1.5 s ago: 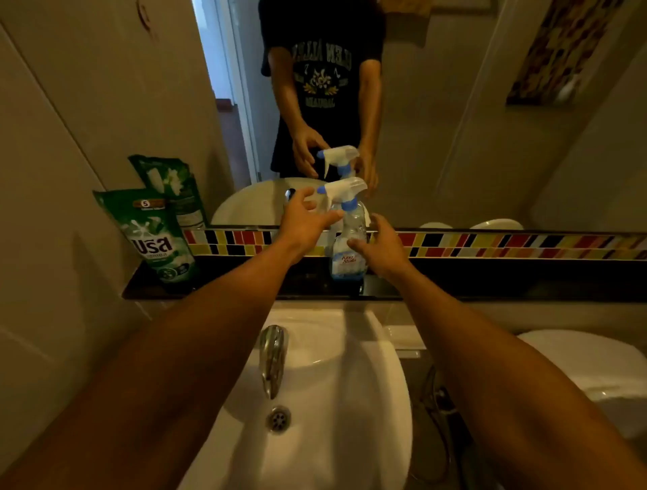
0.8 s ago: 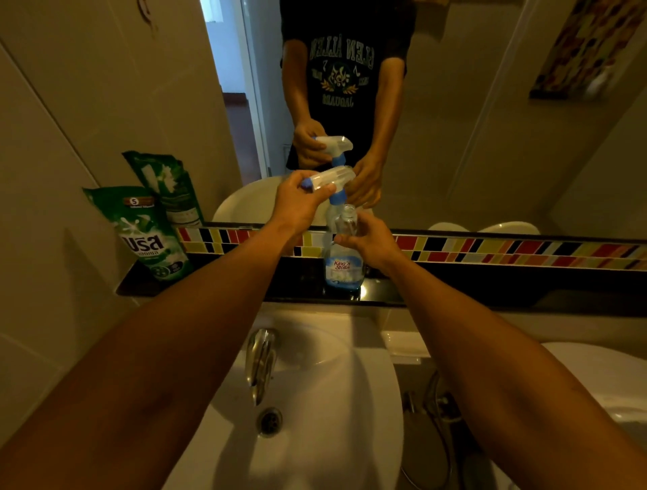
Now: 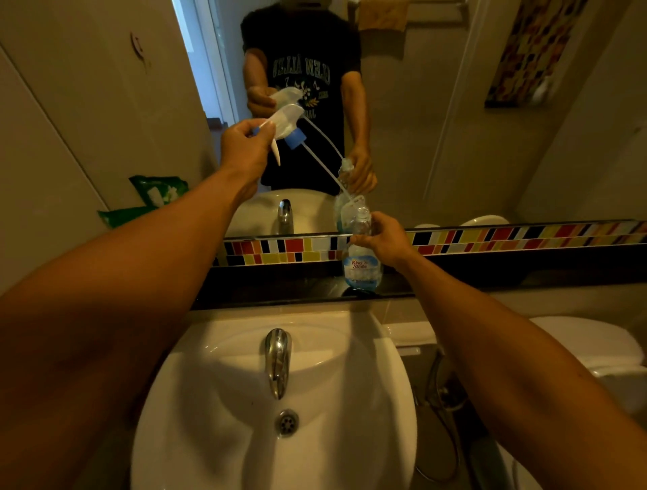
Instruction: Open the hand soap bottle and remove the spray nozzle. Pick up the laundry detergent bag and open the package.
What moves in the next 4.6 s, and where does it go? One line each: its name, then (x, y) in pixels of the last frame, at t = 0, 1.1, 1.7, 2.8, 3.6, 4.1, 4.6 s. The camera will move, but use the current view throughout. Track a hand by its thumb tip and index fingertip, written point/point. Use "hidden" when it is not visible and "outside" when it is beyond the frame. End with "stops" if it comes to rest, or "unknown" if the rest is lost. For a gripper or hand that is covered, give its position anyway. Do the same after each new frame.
clear plastic bottle with blue label: (362, 255) (355, 248) (323, 255) (308, 255) stops
white and blue spray nozzle: (283, 123) (250, 216) (258, 262) (270, 274) stops
green laundry detergent pouch: (123, 216) (123, 216) (123, 216) (123, 216) (123, 216) (0, 229) (18, 233)
left hand: (272, 125)/(274, 126) (241, 222)/(245, 223) (254, 268)/(257, 272) (261, 281)/(258, 280) (140, 281)/(131, 264) (124, 260)/(133, 247) (135, 251)/(141, 253)
right hand: (354, 240)/(357, 223) (353, 230)/(359, 213) (321, 240)/(324, 223) (304, 253)/(311, 227) (208, 269)/(210, 252) (184, 251)/(179, 243) (197, 251)/(191, 254)

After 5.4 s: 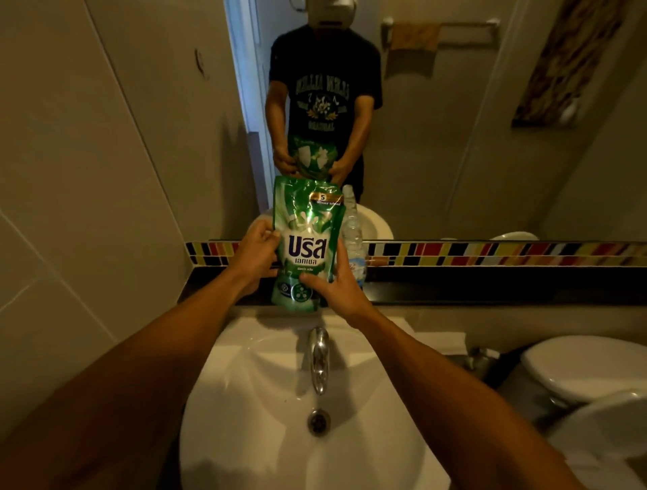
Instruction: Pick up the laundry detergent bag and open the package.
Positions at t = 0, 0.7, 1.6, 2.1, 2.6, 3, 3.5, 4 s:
green laundry detergent pouch: (305, 243) (310, 245) (311, 236) (309, 233) (309, 231) stops
left hand: (279, 231)/(287, 229) (285, 227)/(290, 213) (293, 214)/(299, 186) (293, 208)/(300, 184) (295, 203)/(303, 181) (296, 201)/(303, 179) (295, 198)/(304, 178) (294, 195)/(301, 174)
right hand: (302, 278)/(325, 235) (301, 279)/(341, 231) (303, 261)/(348, 230) (304, 255)/(345, 228) (303, 250)/(345, 228) (302, 247)/(344, 226) stops

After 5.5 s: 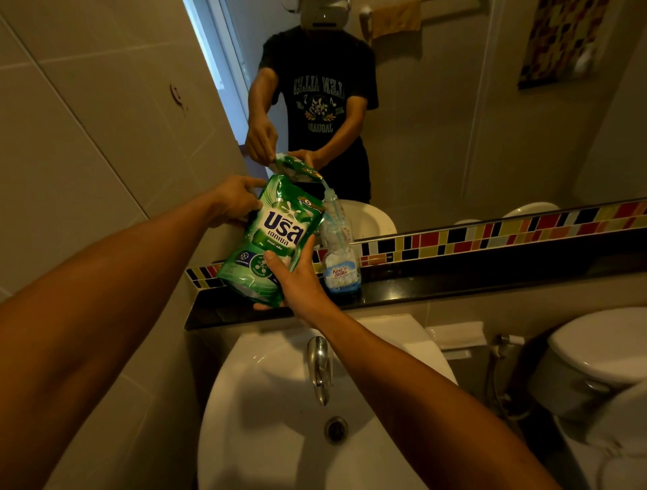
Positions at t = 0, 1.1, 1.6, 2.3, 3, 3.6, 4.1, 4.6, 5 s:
green laundry detergent pouch: (276, 237) (274, 235) (274, 234) (275, 234) (275, 232) (278, 239) (294, 257) (302, 258) (250, 260)
left hand: (259, 207)/(268, 184) (258, 204)/(268, 182) (258, 201)/(269, 180) (261, 200)/(271, 179) (263, 196)/(272, 177) (262, 204)/(270, 184) (269, 239)/(270, 216) (281, 252)/(283, 249) (237, 255)/(238, 253)
right hand: (262, 255)/(306, 229) (261, 252)/(301, 225) (260, 250)/(299, 225) (262, 251)/(301, 226) (263, 247)/(298, 227) (265, 255)/(301, 227) (287, 281)/(327, 246) (314, 285)/(328, 261) (283, 269)/(281, 262)

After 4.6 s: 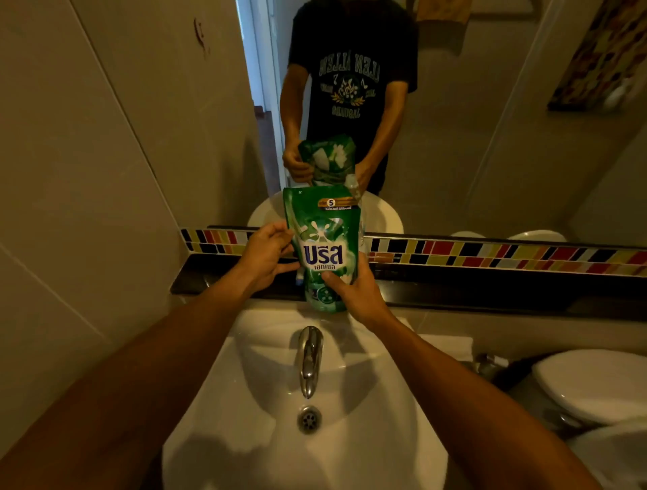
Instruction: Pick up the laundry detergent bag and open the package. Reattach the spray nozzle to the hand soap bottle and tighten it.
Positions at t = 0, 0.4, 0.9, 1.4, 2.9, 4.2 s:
clear plastic bottle with blue label: (351, 251) (351, 251) (351, 251) (351, 251) (351, 251) (363, 286)
white and blue spray nozzle: hidden hidden (306, 266) (306, 266) (307, 268) (248, 176)
green laundry detergent pouch: (325, 248) (268, 239) (193, 231) (181, 233) stops
left hand: (294, 234)/(297, 231) (245, 227)/(246, 226) (174, 230)/(175, 228) (167, 237)/(160, 230) (311, 272)/(296, 261) (252, 186)/(235, 171)
right hand: (323, 275)/(340, 253) (293, 252)/(290, 244) (237, 232)/(230, 230) (222, 232)/(221, 229) (345, 240)/(358, 216) (344, 258)/(351, 245)

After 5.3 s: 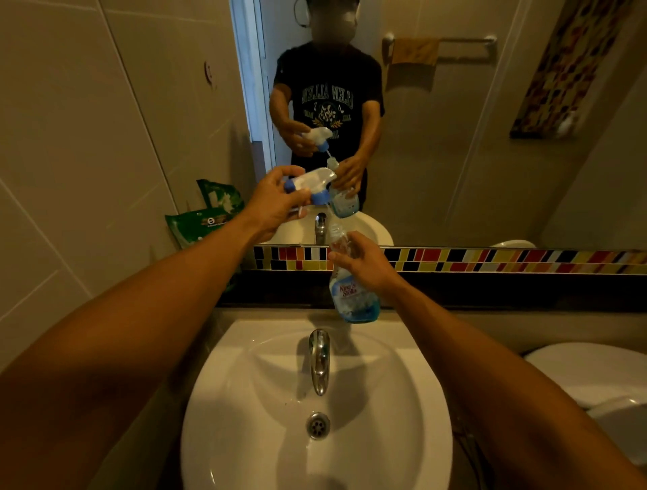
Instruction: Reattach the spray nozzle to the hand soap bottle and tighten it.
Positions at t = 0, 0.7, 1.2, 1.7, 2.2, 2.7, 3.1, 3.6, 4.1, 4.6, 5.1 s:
clear plastic bottle with blue label: (351, 283) (343, 285) (343, 284) (343, 284) (341, 285) stops
white and blue spray nozzle: (313, 184) (319, 204) (320, 199) (320, 198) (319, 199) (317, 201) (316, 200) (316, 199) (319, 198) (312, 203) (312, 203)
left hand: (310, 196)/(305, 175) (335, 217)/(318, 194) (333, 212)/(317, 188) (328, 215)/(316, 189) (324, 216)/(313, 191) (327, 217)/(312, 191) (327, 216)/(309, 191) (324, 215)/(308, 189) (326, 215)/(312, 188) (322, 217)/(309, 194) (321, 218)/(309, 193)
right hand: (330, 253)/(336, 240) (321, 247)/(325, 234) (319, 244)/(325, 233) (320, 243)/(325, 233) (319, 245)/(324, 234) (318, 246)/(323, 236) (317, 248)/(322, 237) (315, 246)/(321, 235) (317, 244)/(322, 234) (316, 248)/(318, 237) (315, 248)/(316, 237)

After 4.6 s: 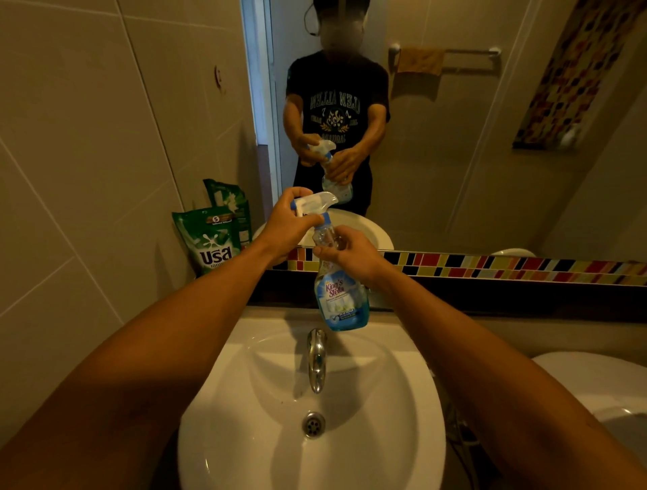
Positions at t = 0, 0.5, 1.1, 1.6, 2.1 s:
clear plastic bottle with blue label: (339, 289) (337, 288) (337, 290) (339, 284) (380, 268)
white and blue spray nozzle: (314, 204) (314, 204) (317, 203) (329, 213) (385, 215)
left hand: (323, 218)/(312, 195) (323, 218)/(312, 194) (330, 218)/(320, 194) (342, 229)/(329, 191) (359, 278)/(348, 261)
right hand: (316, 247)/(319, 236) (316, 247)/(318, 237) (317, 249)/(316, 238) (325, 255)/(325, 238) (376, 247)/(378, 233)

